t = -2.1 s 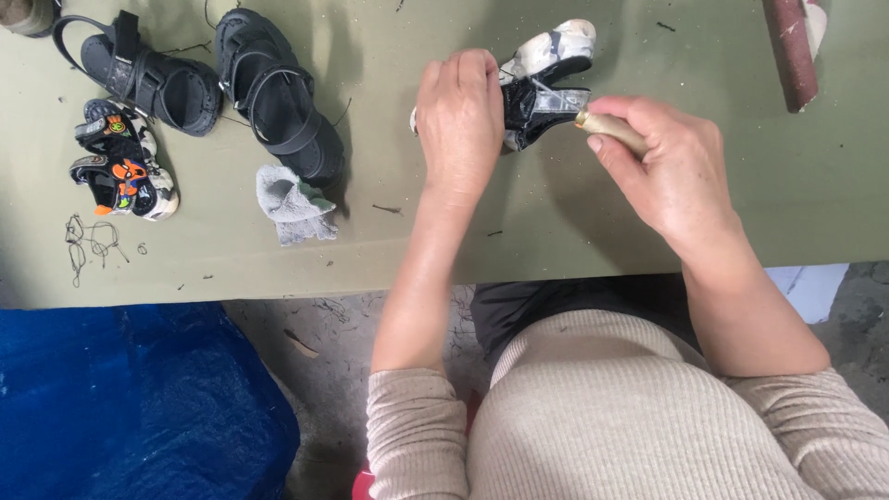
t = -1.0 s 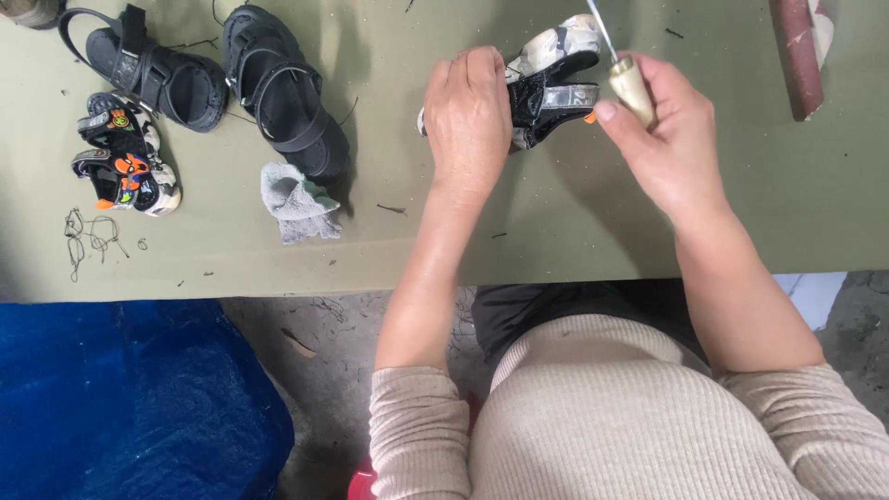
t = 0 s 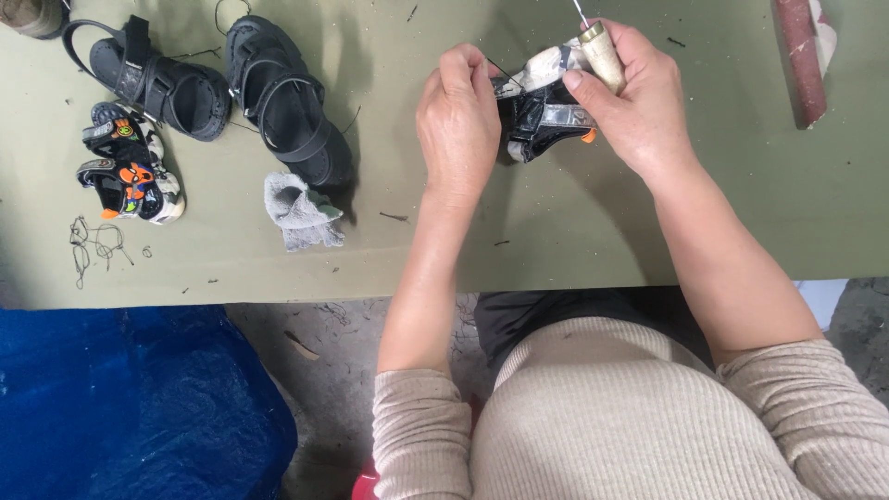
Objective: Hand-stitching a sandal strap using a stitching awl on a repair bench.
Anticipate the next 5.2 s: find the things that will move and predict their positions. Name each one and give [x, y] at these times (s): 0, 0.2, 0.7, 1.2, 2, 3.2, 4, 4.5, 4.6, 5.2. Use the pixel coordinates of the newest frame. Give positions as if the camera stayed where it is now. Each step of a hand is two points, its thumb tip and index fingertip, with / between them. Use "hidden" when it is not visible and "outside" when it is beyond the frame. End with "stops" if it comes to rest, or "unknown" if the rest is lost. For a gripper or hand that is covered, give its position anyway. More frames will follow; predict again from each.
small black sandal with white camouflage sole: [525, 106] [527, 104] [527, 105] [525, 108] [522, 114] [529, 92] [529, 83] [518, 74] stops
wooden-handled stitching awl: [594, 37] [594, 39] [592, 41] [596, 46] [598, 128] [580, 136] [571, 122] [553, 111] [550, 112] [554, 101]
black stitching thread: [503, 72] [500, 71] [495, 71] [490, 66] [477, 36] stops
left hand: [470, 75]/[475, 72] [470, 75]/[472, 68] [464, 77]/[464, 68] [463, 81]/[463, 61] [494, 111]/[501, 85] [510, 84]/[511, 67] [502, 73]/[503, 57] [496, 62]/[496, 50] [491, 61]/[492, 51] [495, 60]/[499, 55]
right hand: [572, 78]/[581, 30] [571, 79]/[580, 32] [573, 77]/[582, 30] [580, 76]/[583, 33] [595, 144]/[594, 107] [583, 151]/[574, 117] [574, 136]/[568, 104] [559, 124]/[550, 86] [554, 123]/[548, 87] [558, 115]/[545, 79]

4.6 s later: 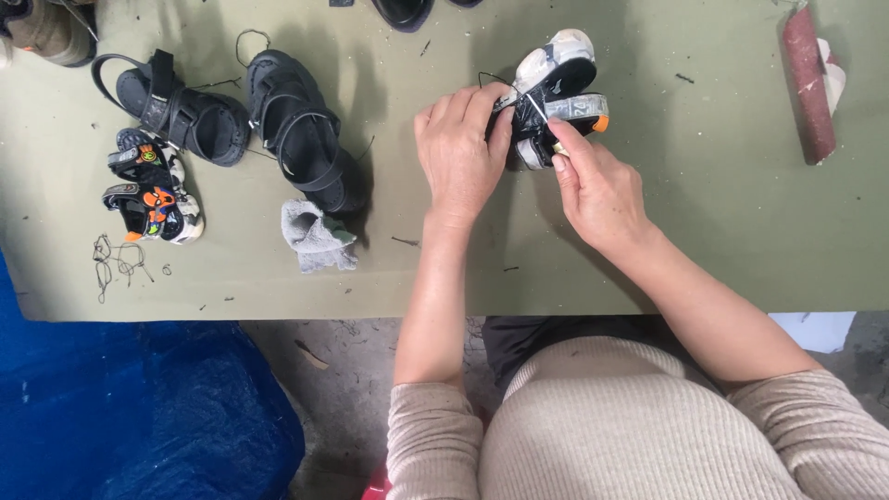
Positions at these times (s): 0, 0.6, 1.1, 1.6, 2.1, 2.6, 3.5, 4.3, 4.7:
small black sandal with white camouflage sole: [526, 114] [530, 112] [530, 115] [528, 121] [519, 124] [523, 129] [522, 133] stops
wooden-handled stitching awl: [560, 149] [564, 139] [563, 138] [552, 142] [545, 155] [546, 165] stops
black stitching thread: [486, 75] [486, 75] [486, 75] [486, 75] [486, 75] [513, 99] [514, 102] [527, 101] [525, 99]
left hand: [503, 103]/[504, 93] [507, 102]/[510, 97] [510, 105]/[513, 100] [506, 119]/[508, 107] [485, 116]/[483, 74] [496, 113]/[514, 73] [491, 97]/[511, 84] [515, 93]/[525, 103] [509, 84]/[523, 95]
right hand: [564, 159]/[558, 125] [568, 152]/[555, 117] [568, 150]/[553, 116] [554, 153]/[544, 119] [547, 169]/[542, 128] [549, 178]/[546, 133] stops

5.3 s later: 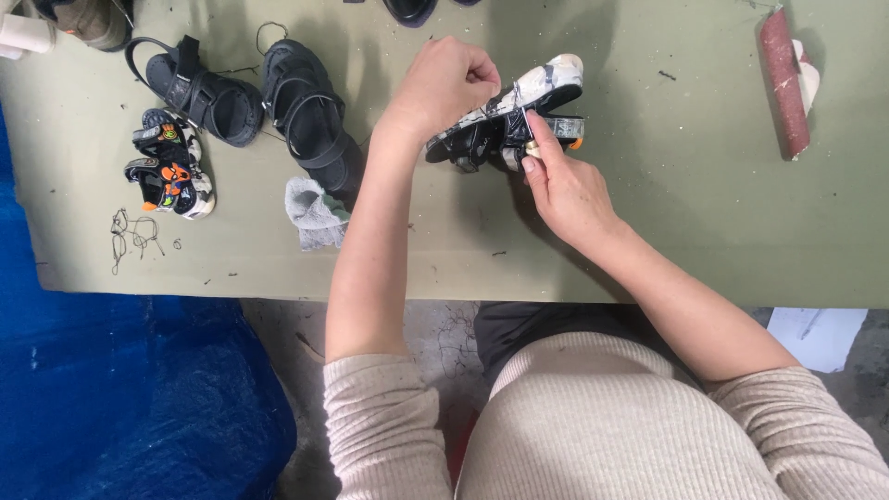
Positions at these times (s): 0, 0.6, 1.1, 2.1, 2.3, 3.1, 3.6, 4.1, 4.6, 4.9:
black stitching thread: [501, 93] [519, 97] [513, 86] [514, 100] [521, 102] [507, 85] [515, 92] [502, 85] stops
left hand: [481, 84]/[490, 98] [500, 79]/[509, 93] [491, 68]/[508, 83] [487, 94]/[502, 110] [486, 94]/[502, 110] [476, 70]/[486, 89] [479, 100]/[496, 108] [485, 92]/[489, 89] [494, 110]/[492, 97] [495, 106]/[492, 105]

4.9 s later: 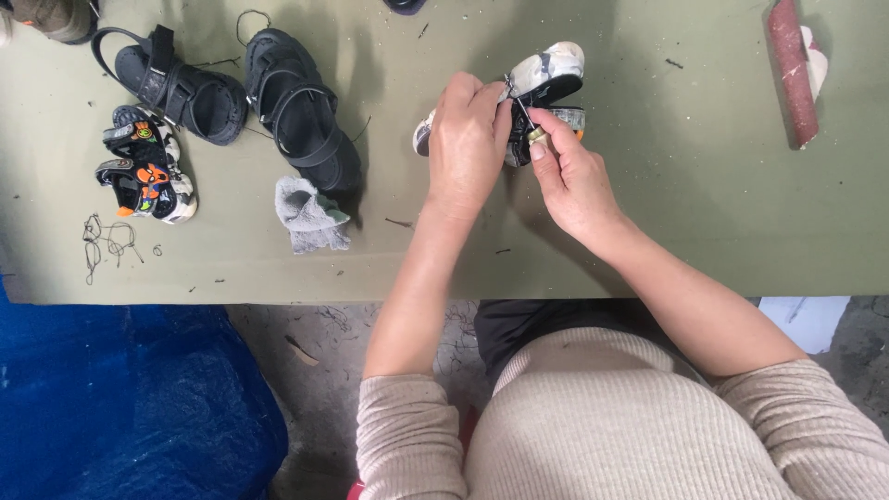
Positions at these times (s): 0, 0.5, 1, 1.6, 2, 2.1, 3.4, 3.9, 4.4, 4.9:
wooden-handled stitching awl: [536, 136] [538, 140] [539, 145] [538, 151] [541, 150] [540, 151] [551, 154] [554, 151] [559, 134] [557, 128]
right hand: [537, 148]/[532, 114] [539, 151]/[532, 111] [543, 144]/[530, 113] [536, 161]/[540, 118] [550, 149]/[527, 139] [542, 153]/[524, 140] [549, 158]/[533, 149] [561, 153]/[538, 145] [563, 154]/[561, 117] [567, 132]/[555, 114]

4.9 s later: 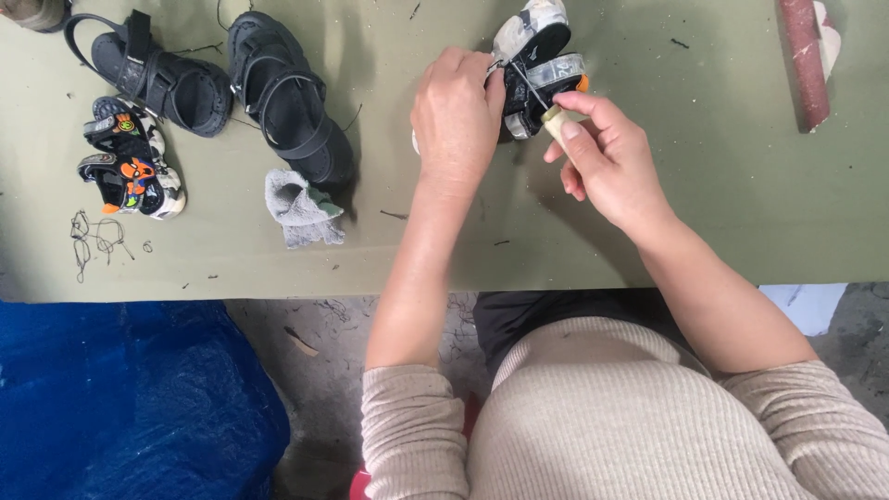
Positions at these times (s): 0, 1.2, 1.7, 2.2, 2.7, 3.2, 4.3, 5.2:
wooden-handled stitching awl: [556, 118] [572, 114] [572, 111] [570, 109] [566, 111] [566, 112] [558, 127] [557, 125]
left hand: [489, 72]/[487, 73] [484, 81]/[491, 72] [478, 78]/[488, 75] [469, 70]/[478, 70] [465, 71]/[474, 70] [467, 69]/[476, 69] [457, 69]/[467, 71] [456, 73]/[465, 70]
right hand: [566, 123]/[553, 103] [587, 129]/[582, 102] [587, 129]/[584, 98] [584, 128]/[580, 98] [581, 129]/[578, 98] [579, 130]/[576, 99] [570, 142]/[566, 113] [570, 141]/[565, 109]

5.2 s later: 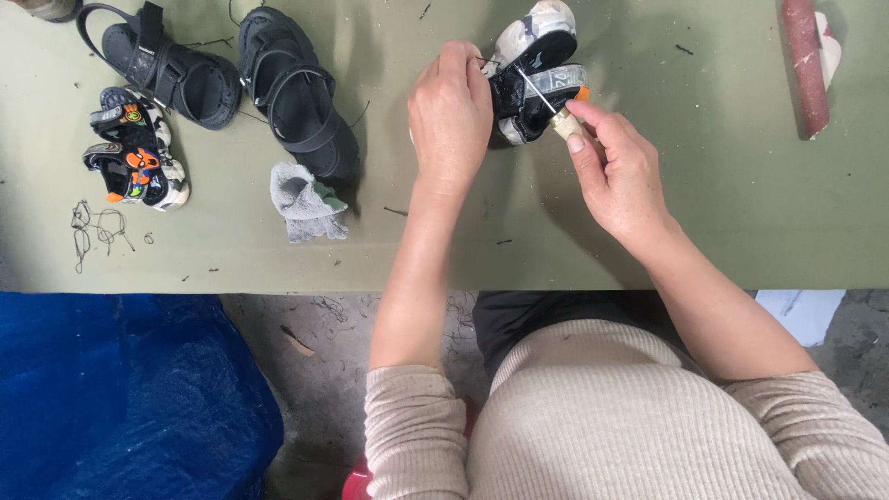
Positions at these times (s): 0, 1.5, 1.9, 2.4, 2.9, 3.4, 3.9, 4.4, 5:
black stitching thread: [489, 61] [505, 52] stops
left hand: [463, 69]/[473, 66] [508, 80]/[500, 63] [506, 79]/[494, 59] [503, 75]/[496, 59] stops
right hand: [575, 138]/[571, 107] [577, 145]/[570, 111] [574, 144]/[567, 109] [569, 136]/[564, 104] [569, 137]/[562, 103] [565, 132]/[561, 99] [566, 112]/[549, 91] [572, 134]/[565, 102] [572, 133]/[566, 100]

